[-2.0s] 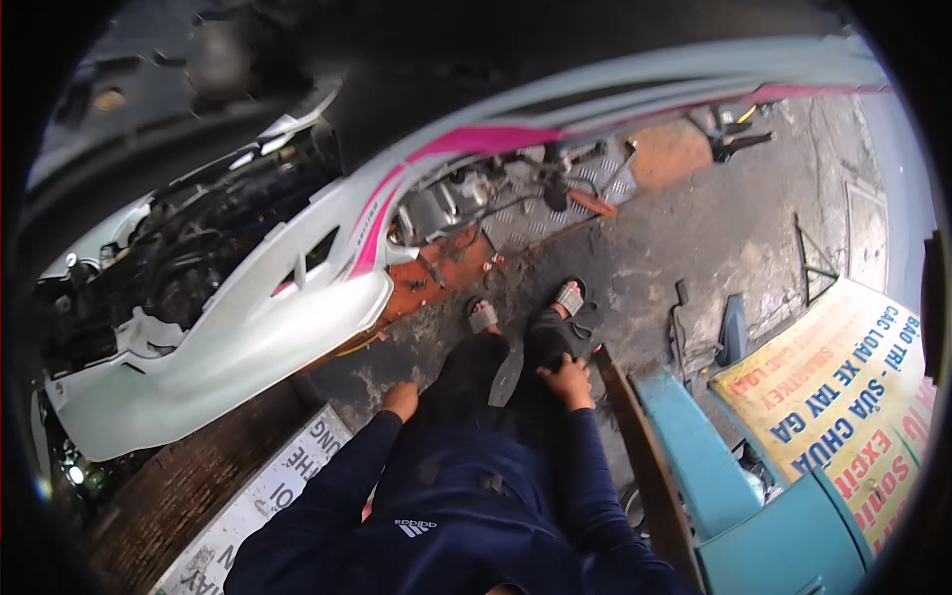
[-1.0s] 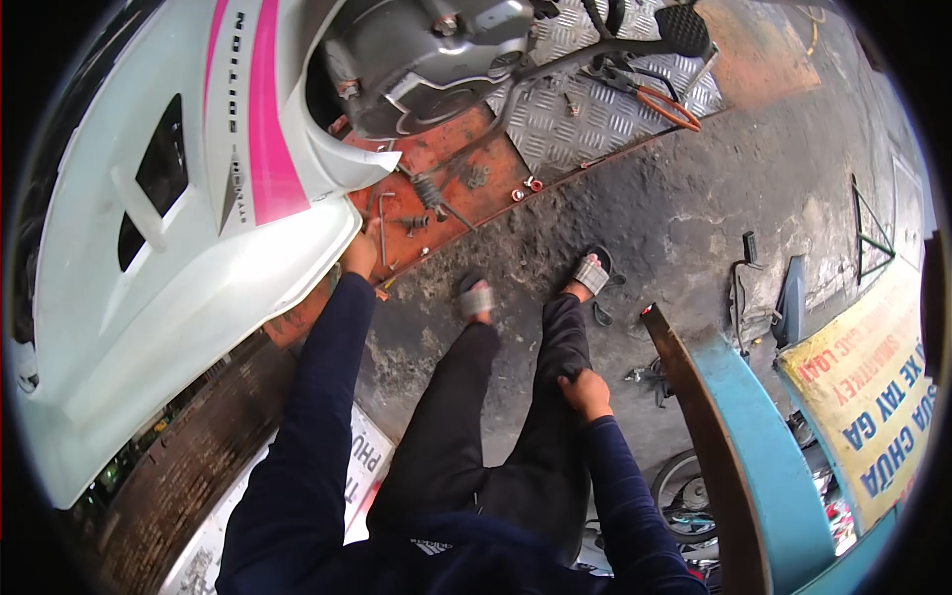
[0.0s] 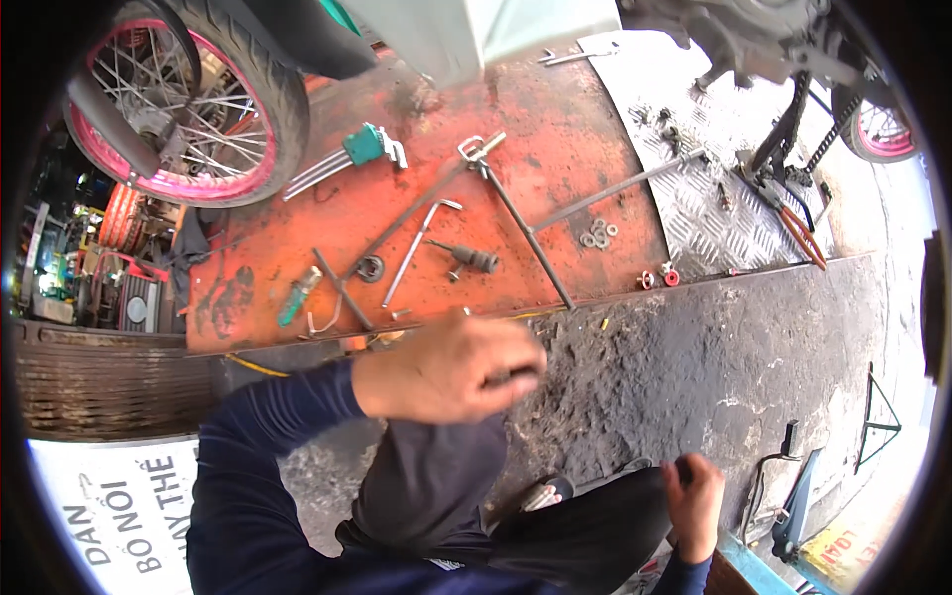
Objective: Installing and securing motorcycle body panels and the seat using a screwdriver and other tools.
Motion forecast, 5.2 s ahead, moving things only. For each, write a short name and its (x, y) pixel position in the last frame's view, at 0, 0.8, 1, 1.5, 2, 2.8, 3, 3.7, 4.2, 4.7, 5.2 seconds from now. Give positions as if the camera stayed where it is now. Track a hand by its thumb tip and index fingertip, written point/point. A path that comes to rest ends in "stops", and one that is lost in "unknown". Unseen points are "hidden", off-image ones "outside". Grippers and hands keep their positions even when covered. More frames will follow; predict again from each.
long silver L-shaped hex key: (556, 57) (556, 57) (558, 52) (560, 67) (672, 408) (764, 235) (760, 212) (763, 235) (751, 211) (743, 206) outside
left hand: (527, 390)/(530, 375) (536, 50)/(532, 46) (540, 57)/(549, 54) (547, 83)/(549, 76) (670, 318)/(692, 311) (535, 33)/(535, 28) outside (527, 20)/(525, 16) (391, 209)/(396, 207) (466, 300)/(482, 287) (673, 493)/(681, 523)
right hand: (663, 470)/(678, 481) (627, 456)/(637, 459) (623, 428)/(632, 431) (648, 430)/(652, 430) (671, 427)/(657, 433) (738, 257)/(733, 257) (742, 238)/(736, 237) (745, 244)/(740, 244) (740, 227)/(738, 227) (729, 217)/(725, 222) outside

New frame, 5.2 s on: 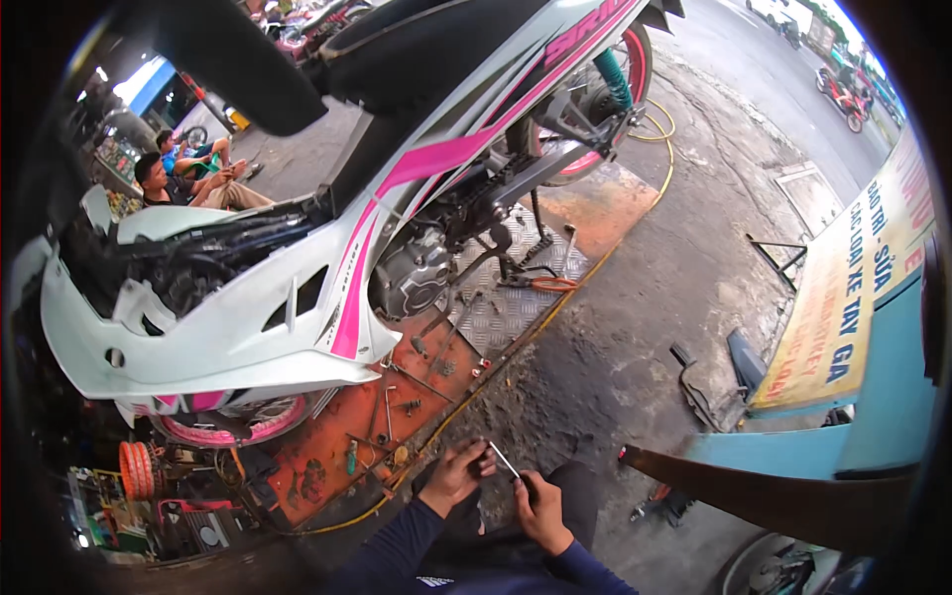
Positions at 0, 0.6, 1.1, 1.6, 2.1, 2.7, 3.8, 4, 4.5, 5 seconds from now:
long silver L-shaped hex key: (510, 466) (611, 279) (583, 36) (591, 36) (589, 23) (588, 30) (583, 23) (582, 30) (588, 7) (591, 19)
small silver bolt: (489, 443) (573, 230) (550, 20) (550, 20) (548, 12) (545, 17) (547, 13) (547, 19) (551, 3) (560, 9)
left hand: (472, 437)/(482, 443) (561, 223)/(589, 234) (546, 19)/(573, 28) (541, 17)/(561, 28) (544, 19)/(561, 31) (545, 16)/(567, 28) (484, 47)/(466, 30) (506, 43)/(482, 32) (363, 197)/(345, 198) (420, 171)/(407, 172)
right hand: (520, 479)/(520, 475) (630, 305)/(615, 305) (607, 41)/(594, 46) (615, 42)/(609, 55) (626, 27)/(618, 26) (611, 37)/(608, 48) (606, 28)/(603, 27) (605, 29)/(597, 41) (606, 19)/outside (609, 21)/(600, 27)

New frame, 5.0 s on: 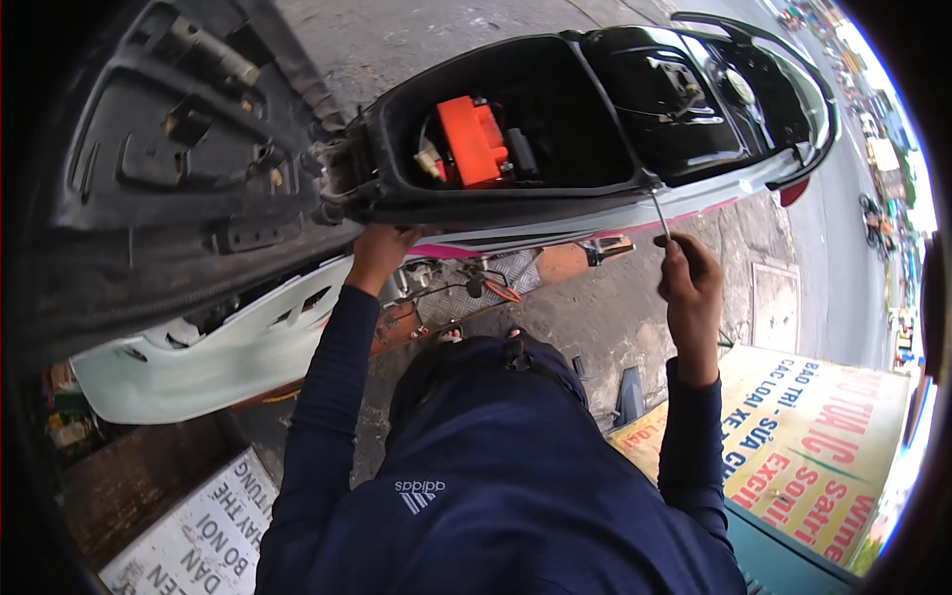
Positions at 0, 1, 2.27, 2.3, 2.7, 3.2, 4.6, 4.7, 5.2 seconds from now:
long silver L-shaped hex key: (665, 228) (654, 226) (661, 230) (663, 226) (663, 225) (653, 230) (687, 243) (671, 243) (661, 242)
small silver bolt: (652, 189) (646, 195) (649, 193) (649, 194) (650, 193) (647, 194) (677, 194) (665, 193) (651, 188)
left hand: (437, 230)/(425, 214) (435, 248)/(416, 227) (444, 235)/(425, 217) (450, 235)/(427, 215) (478, 234)/(439, 209) (463, 241)/(425, 213) (590, 203)/(584, 169) (586, 204)/(580, 170) (598, 213)/(599, 158)
right hand: (673, 249)/(663, 240) (658, 246)/(652, 250) (662, 246)/(660, 246) (665, 243)/(667, 243) (666, 244)/(668, 238) (661, 248)/(657, 242) (697, 296)/(693, 273) (682, 301)/(668, 283) (679, 313)/(660, 277)

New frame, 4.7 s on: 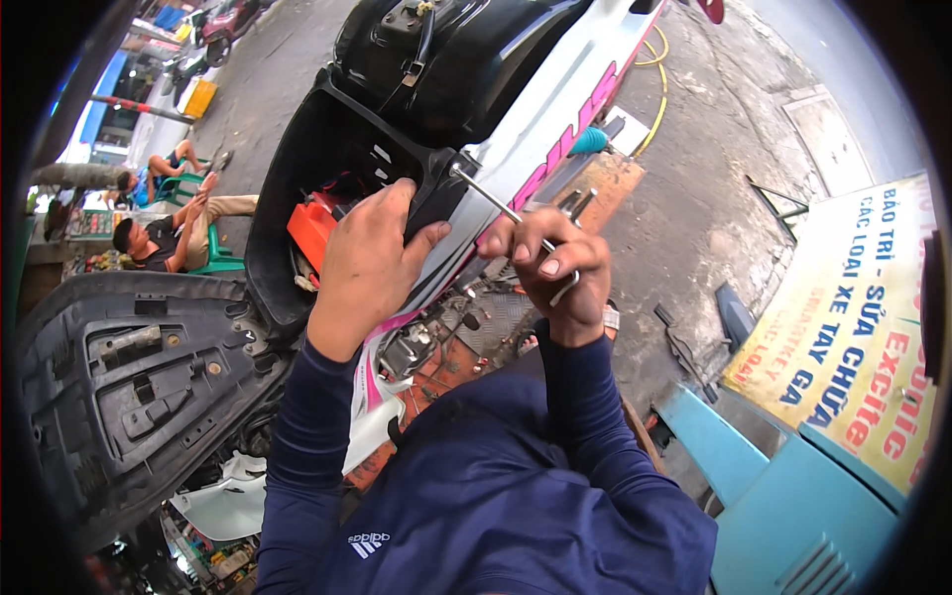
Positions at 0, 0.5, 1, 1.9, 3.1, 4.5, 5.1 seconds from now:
long silver L-shaped hex key: (516, 217) (518, 218) (520, 236) (556, 165) (539, 201) (530, 177) (572, 191)
small silver bolt: (455, 170) (450, 172) (456, 169) (487, 159) (472, 168) (479, 149) (473, 160)
left hand: (437, 226)/(405, 199) (451, 227)/(405, 176) (483, 279)/(496, 296) (429, 262)/(478, 255) (354, 330)/(409, 334) (308, 316)/(310, 318) (343, 352)/(342, 346)
right hand: (584, 282)/(544, 272) (595, 296)/(556, 256) (608, 262)/(573, 224) (581, 179)/(589, 172) (560, 229)/(564, 222) (549, 201)/(547, 182) (591, 200)/(563, 201)

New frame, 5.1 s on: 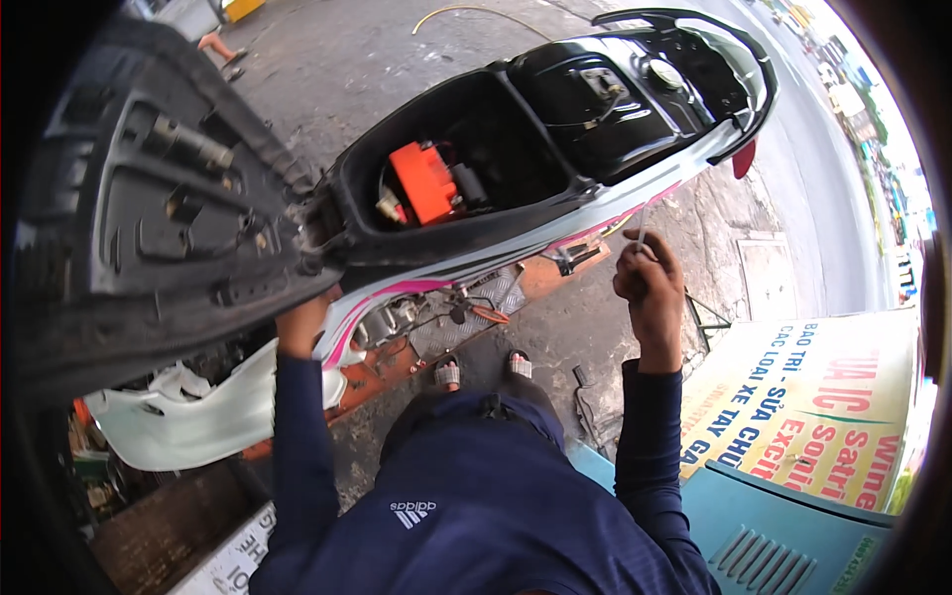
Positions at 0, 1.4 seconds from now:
long silver L-shaped hex key: (643, 238) (563, 223)
left hand: (338, 294)/(338, 288) (556, 202)/(560, 172)
right hand: (652, 247)/(633, 241) (559, 215)/(568, 216)

